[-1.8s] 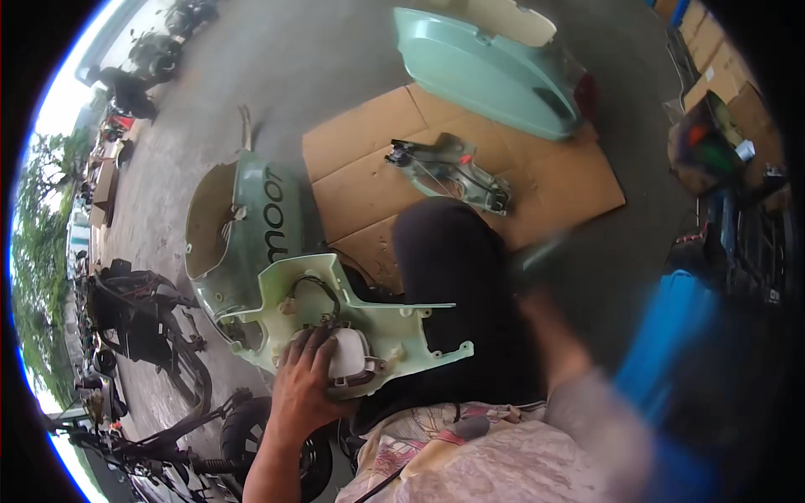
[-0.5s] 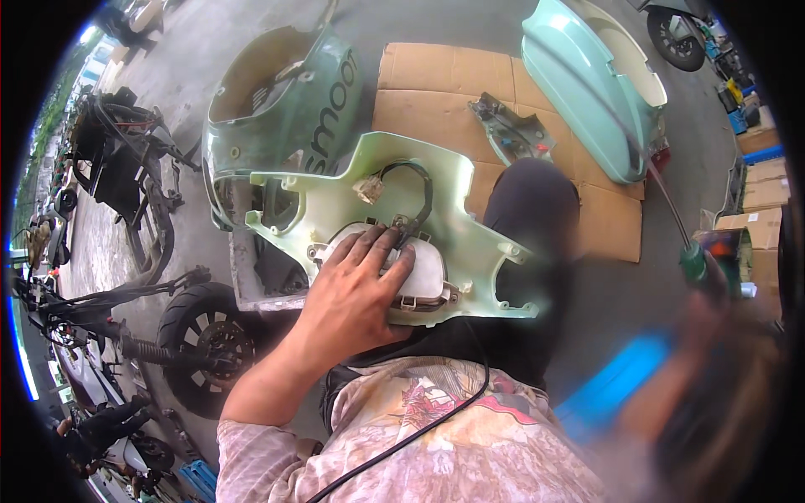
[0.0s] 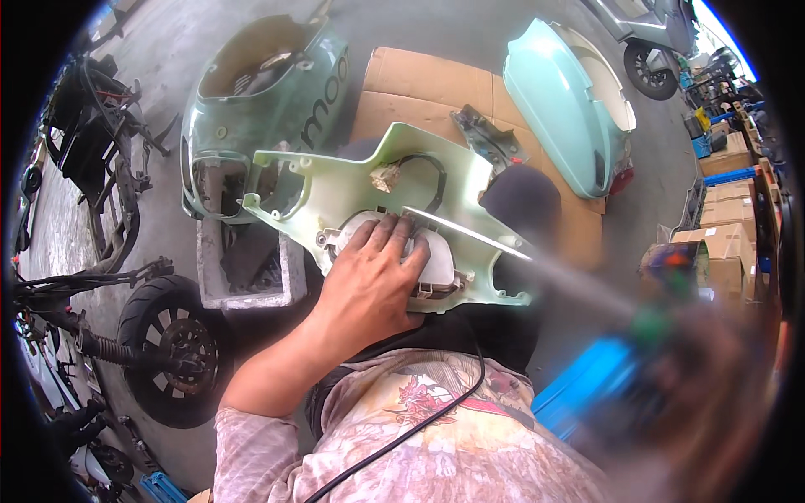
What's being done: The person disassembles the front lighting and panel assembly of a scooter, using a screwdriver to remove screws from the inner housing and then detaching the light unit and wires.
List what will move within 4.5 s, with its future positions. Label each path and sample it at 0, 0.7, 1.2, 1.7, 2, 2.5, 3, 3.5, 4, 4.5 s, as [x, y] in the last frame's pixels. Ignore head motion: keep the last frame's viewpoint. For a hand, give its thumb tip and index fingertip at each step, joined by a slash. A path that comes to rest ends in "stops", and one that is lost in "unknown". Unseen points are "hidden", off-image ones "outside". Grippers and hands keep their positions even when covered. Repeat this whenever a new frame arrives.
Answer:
long screwdriver with green and black handle: [585, 285] [585, 305] [566, 252] [619, 235] [601, 243] [600, 235] [602, 209] [601, 189] [592, 180] [622, 174]
right hand: [656, 365]/[676, 311] [652, 395]/[678, 337] [686, 356]/[724, 243] [736, 309]/[741, 244] [708, 292]/[708, 244] [713, 276]/[708, 233] [721, 225]/[709, 191] [720, 192]/[715, 161] [707, 180]/[688, 144] [729, 177]/[713, 127]

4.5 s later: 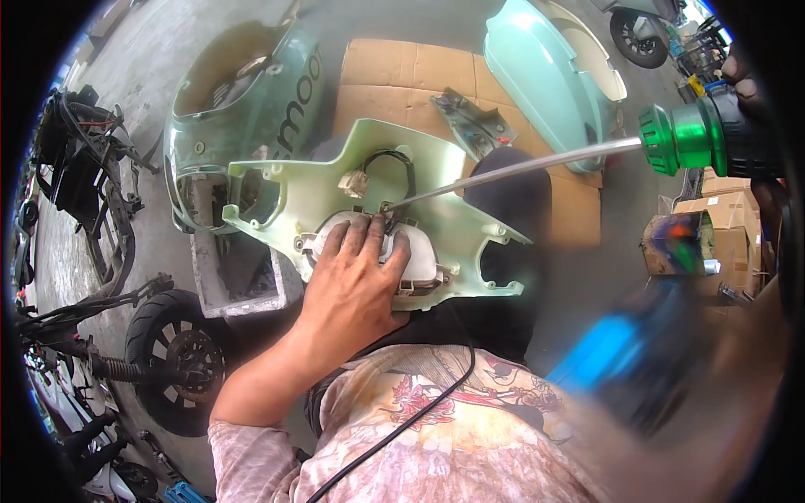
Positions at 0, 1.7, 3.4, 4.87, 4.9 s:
mint green handlebar cover with display unit: [380, 218] [375, 233] [284, 33] [385, 190] [385, 189]
long screwdriver with green and black handle: [604, 148] hidden [493, 254] hidden hidden
left hand: [401, 307]/[398, 238] [392, 312]/[392, 238] [226, 25]/[234, 37] [402, 269]/[413, 223] [406, 272]/[417, 227]

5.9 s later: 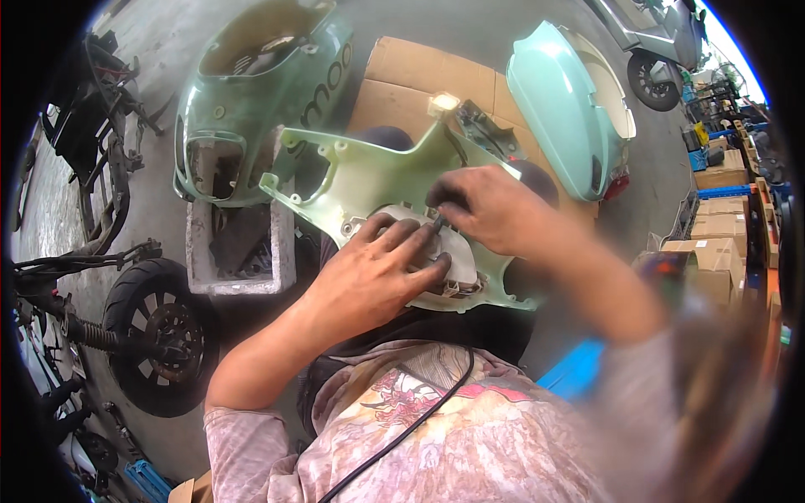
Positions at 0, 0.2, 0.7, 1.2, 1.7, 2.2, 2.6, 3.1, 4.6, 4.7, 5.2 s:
mint green handlebar cover with display unit: [405, 219] [404, 217] [405, 217] [407, 218] [417, 224] [419, 235] [416, 236] [424, 225] hidden [418, 219] [421, 218]
long screwdriver with green and black handle: hidden hidden hidden hidden hidden hidden [464, 267] [561, 248] [579, 309] [580, 311] [599, 293]
left hand: [409, 287]/[442, 261] [409, 292]/[440, 261] [417, 302]/[438, 260] [414, 304]/[438, 261] [394, 299]/[426, 239] [373, 307]/[423, 240] [375, 302]/[423, 236] [391, 308]/[430, 232] unknown
right hand: [445, 212]/[438, 202] [442, 212]/[438, 204] [440, 212]/[440, 199] [436, 216]/[446, 203] [546, 167]/[537, 159] [470, 302]/[489, 304] [446, 298]/[462, 295] [534, 321]/[530, 315] [645, 386]/[660, 345] [645, 385]/[660, 346] [677, 376]/[695, 330]

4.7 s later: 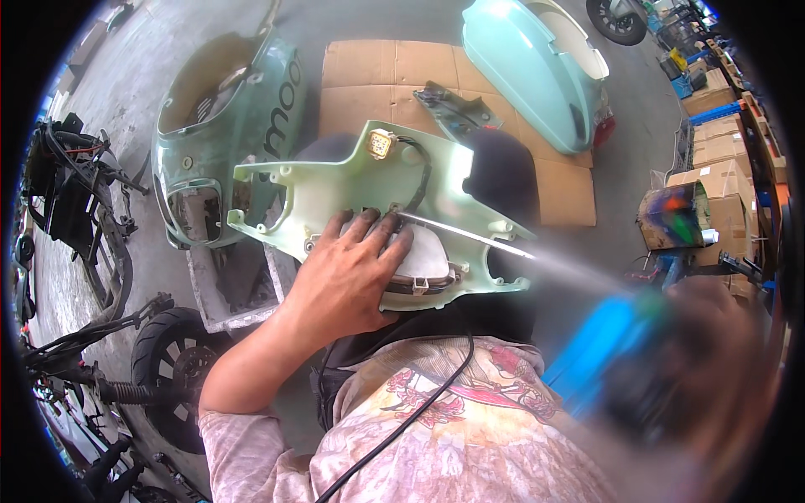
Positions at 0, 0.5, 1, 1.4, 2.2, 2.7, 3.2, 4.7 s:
long screwdriver with green and black handle: [579, 275] [589, 259] [567, 222] [584, 249] [585, 220] [581, 215] [593, 229] [570, 171]
left hand: [391, 305]/[402, 231] [397, 301]/[399, 226] [398, 297]/[385, 230] stops
right hand: [660, 350]/[672, 303] [692, 341]/[706, 282] [717, 295]/[734, 216] [700, 349]/[727, 285] [727, 280]/[744, 210] [745, 222]/[755, 174] [733, 232]/[743, 148] [737, 125]/[715, 49]

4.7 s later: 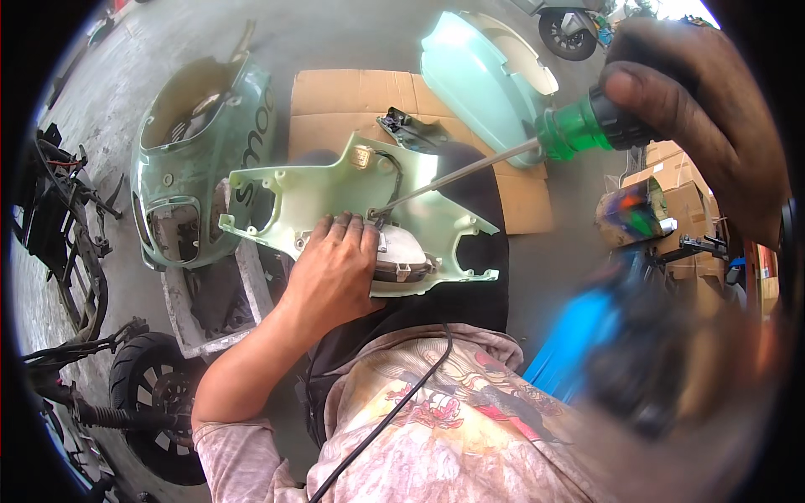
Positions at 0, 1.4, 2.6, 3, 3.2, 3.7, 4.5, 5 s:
mint green handlebar cover with display unit: [361, 220] [357, 222] [359, 224] [376, 230] [372, 232] [368, 237] [369, 234] [385, 224]
long screwdriver with green and black handle: [522, 148] [514, 140] hidden [699, 174] [511, 224] [496, 236] [565, 202] [620, 173]
left hand: [380, 295]/[367, 227] [374, 287]/[364, 228] [373, 308]/[379, 217] [372, 312]/[374, 223] [378, 318]/[377, 227] [374, 321]/[371, 243] [385, 315]/[365, 212] [404, 296]/[384, 208]
right hand: [638, 87]/[626, 43] [595, 73]/[599, 40] unknown

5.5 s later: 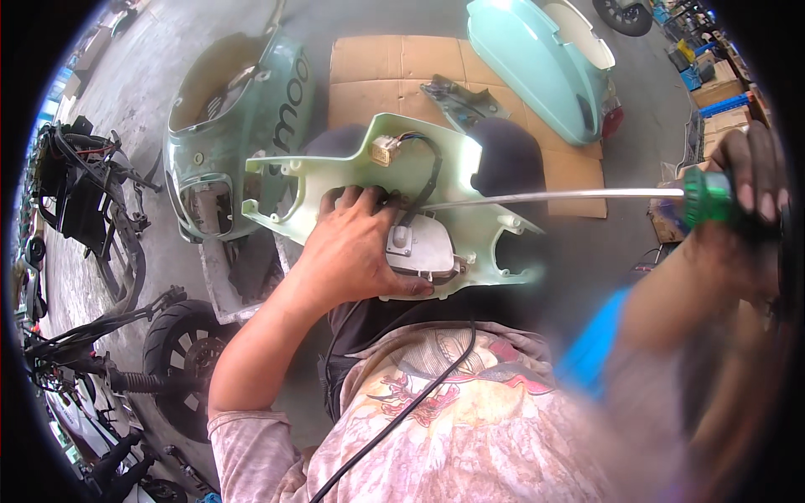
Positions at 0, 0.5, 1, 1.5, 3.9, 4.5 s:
mint green handlebar cover with display unit: [395, 211] [396, 212] [395, 211] [395, 212] [277, 109] [324, 116]
long screwdriver with green and black handle: [623, 192] [604, 171] [602, 164] [597, 162] hidden hidden
left hand: [425, 288]/[405, 202] [425, 287]/[404, 209] [424, 286]/[403, 206] [423, 285]/[399, 209] [228, 158]/[267, 94] [240, 151]/[308, 84]

